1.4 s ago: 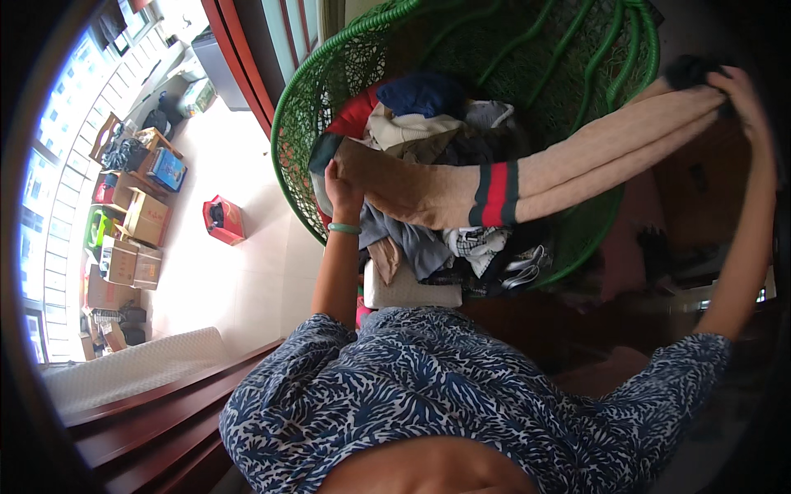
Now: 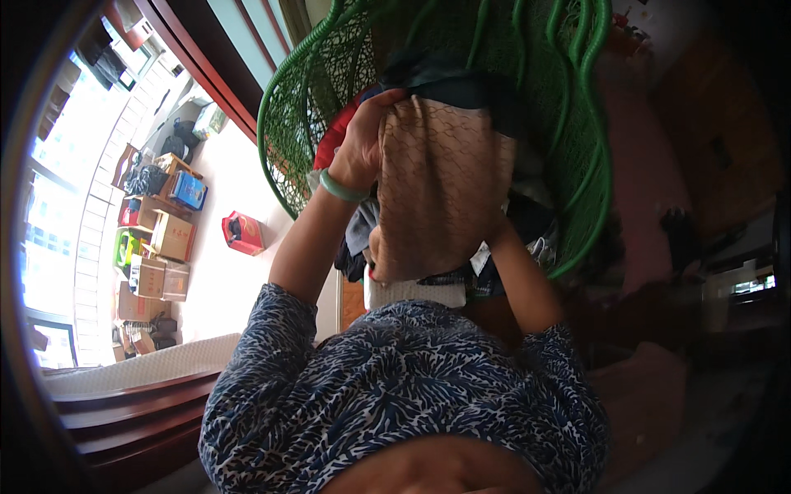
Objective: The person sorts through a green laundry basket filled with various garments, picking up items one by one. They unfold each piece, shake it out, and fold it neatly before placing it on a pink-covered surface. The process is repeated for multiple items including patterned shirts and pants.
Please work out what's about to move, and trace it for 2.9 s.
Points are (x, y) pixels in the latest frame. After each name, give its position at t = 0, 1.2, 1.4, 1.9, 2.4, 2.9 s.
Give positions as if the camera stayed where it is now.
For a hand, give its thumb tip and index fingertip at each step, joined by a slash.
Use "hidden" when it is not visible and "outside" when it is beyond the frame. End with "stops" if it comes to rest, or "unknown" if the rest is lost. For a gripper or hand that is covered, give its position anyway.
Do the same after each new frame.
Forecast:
beige patterned garment with dark green and red trim: (442, 179) (448, 322) (453, 316) (479, 384) outside (491, 484)
left hand: (399, 93)/(420, 95) (428, 336)/(428, 332) (430, 330)/(430, 312) (491, 377)/(497, 378) (549, 485)/outside (493, 455)/(492, 458)
right hand: (487, 162)/(449, 158) (464, 347)/(463, 335) (461, 349)/(461, 338) (478, 404)/(499, 396) outside (451, 482)/(466, 487)

